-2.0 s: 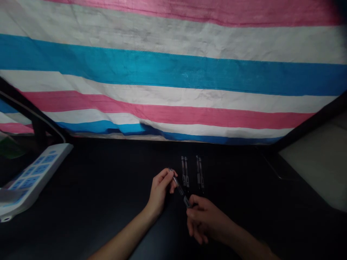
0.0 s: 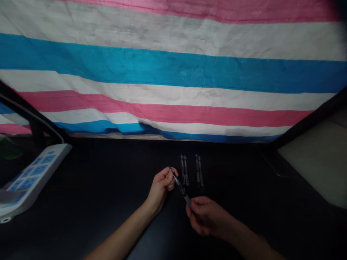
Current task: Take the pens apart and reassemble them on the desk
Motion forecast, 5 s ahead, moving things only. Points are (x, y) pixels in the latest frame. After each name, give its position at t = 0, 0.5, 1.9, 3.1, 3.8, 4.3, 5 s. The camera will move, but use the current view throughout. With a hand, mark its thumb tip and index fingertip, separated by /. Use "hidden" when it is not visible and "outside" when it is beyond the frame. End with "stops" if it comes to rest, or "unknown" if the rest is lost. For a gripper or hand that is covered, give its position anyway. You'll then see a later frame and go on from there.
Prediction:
clear black gel pen: (181, 188) (182, 187) (176, 187) (176, 185) (180, 173) stops
left hand: (175, 170)/(177, 176) (177, 171)/(183, 170) (177, 171)/(174, 161) (176, 169)/(172, 159) (177, 170)/(174, 156) (178, 177)/(179, 171) (183, 184)/(184, 182)
right hand: (189, 202)/(188, 215) (186, 200)/(182, 208) (188, 202)/(192, 210) (188, 202)/(192, 211) (188, 203)/(191, 211) (202, 193)/(191, 181) (198, 189)/(193, 193)

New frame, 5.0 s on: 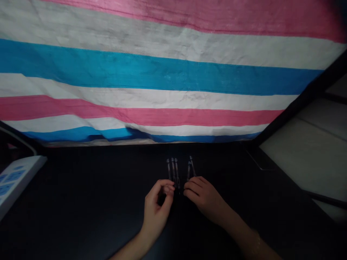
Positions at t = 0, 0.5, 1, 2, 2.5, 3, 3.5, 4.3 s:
clear black gel pen: (189, 176) (187, 180) (169, 205) (167, 198) (169, 202) (169, 202) (169, 201) (161, 197)
left hand: (173, 188)/(174, 186) (162, 178)/(162, 173) (160, 176)/(166, 183) (155, 179)/(160, 187) (159, 177)/(163, 186) (160, 177)/(163, 186) (160, 177)/(165, 186) (148, 171)/(153, 178)
right hand: (189, 192)/(184, 196) (202, 187)/(208, 192) (176, 222)/(169, 229) (176, 210)/(173, 217) (176, 212)/(177, 224) (176, 215)/(175, 218) (176, 222)/(178, 219) (180, 232)/(182, 223)

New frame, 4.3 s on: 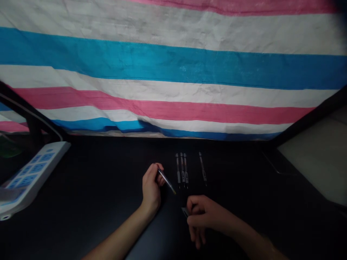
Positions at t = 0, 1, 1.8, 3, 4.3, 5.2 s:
clear black gel pen: (171, 188) (177, 193) (179, 193) (179, 190) (175, 184) (174, 183)
left hand: (159, 163)/(163, 169) (168, 173)/(173, 180) (167, 172)/(173, 179) (168, 171)/(173, 177) (175, 169)/(170, 160) (174, 168)/(169, 160)
right hand: (188, 223)/(190, 215) (185, 215)/(190, 209) (186, 201)/(187, 213) (185, 207)/(186, 216) (185, 203)/(183, 207) (186, 204)/(182, 207)

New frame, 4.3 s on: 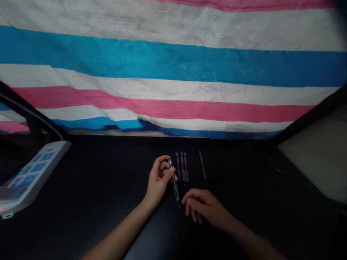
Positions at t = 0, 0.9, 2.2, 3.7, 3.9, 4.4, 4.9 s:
clear black gel pen: (175, 182) (174, 182) (175, 169) (178, 169) stops
clear black gel pen: (203, 168) (203, 168) (203, 168) (205, 168) (203, 167) (179, 187) (179, 192)
left hand: (175, 168)/(170, 158) (174, 167)/(169, 158) (170, 161)/(169, 154) (186, 178)/(180, 190) (186, 178)/(184, 181) (169, 167)/(175, 178) (171, 172)/(170, 189)
right hand: (185, 201)/(183, 205) (186, 202)/(183, 205) (186, 202)/(183, 205) (204, 173)/(211, 183) (204, 172)/(209, 182) (186, 200)/(188, 212) (184, 220)/(190, 217)

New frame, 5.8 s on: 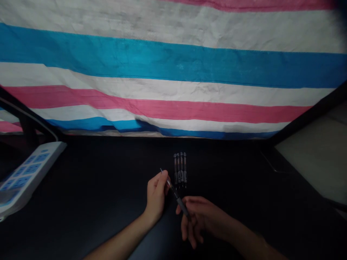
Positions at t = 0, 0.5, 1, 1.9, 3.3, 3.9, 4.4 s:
clear black gel pen: (176, 194) (176, 195) (170, 189) (166, 187) (174, 191) stops
left hand: (167, 170)/(168, 186) (166, 169)/(167, 186) (160, 167)/(163, 183) (152, 163)/(156, 177) (163, 171)/(167, 187) stops
right hand: (183, 204)/(179, 215) (184, 210)/(179, 211) (185, 230)/(185, 219) (187, 234)/(186, 220) (182, 208)/(182, 211) (183, 202)/(181, 214) (179, 208)/(186, 218)

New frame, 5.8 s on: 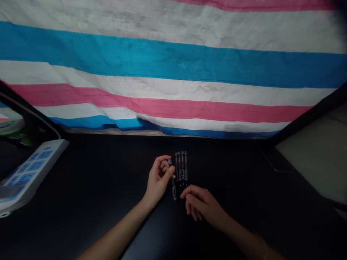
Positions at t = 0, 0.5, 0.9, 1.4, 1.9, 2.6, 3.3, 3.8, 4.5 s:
clear black gel pen: (179, 169) (179, 169) (179, 169) (179, 169) (179, 169) (179, 169) (182, 168) (190, 169) (190, 169)
clear black gel pen: (177, 170) (177, 170) (177, 170) (177, 170) (177, 170) (177, 170) (179, 168) (187, 169) (187, 169)
clear black gel pen: (173, 182) (173, 180) (172, 181) (172, 179) (171, 180) (174, 169) (176, 168) (184, 169) (184, 169)
clear black gel pen: (183, 168) (183, 168) (183, 168) (183, 168) (183, 168) (183, 168) (186, 168) (193, 168) (193, 168)
clear black gel pen: (186, 168) (186, 168) (186, 168) (186, 168) (186, 168) (186, 168) (190, 169) (196, 169) (197, 169)
left hand: (174, 166)/(171, 159) (174, 165)/(169, 156) (174, 166)/(170, 157) (173, 165)/(168, 156) (172, 165)/(168, 158) (173, 165)/(168, 150) (178, 186)/(185, 172) (188, 188)/(194, 175) (185, 187)/(191, 178)
right hand: (185, 195)/(181, 199) (185, 198)/(181, 200) (185, 198)/(181, 200) (185, 199)/(181, 201) (185, 199)/(181, 201) (185, 197)/(182, 199) (200, 179)/(195, 173) (200, 191)/(192, 171) (199, 187)/(191, 173)

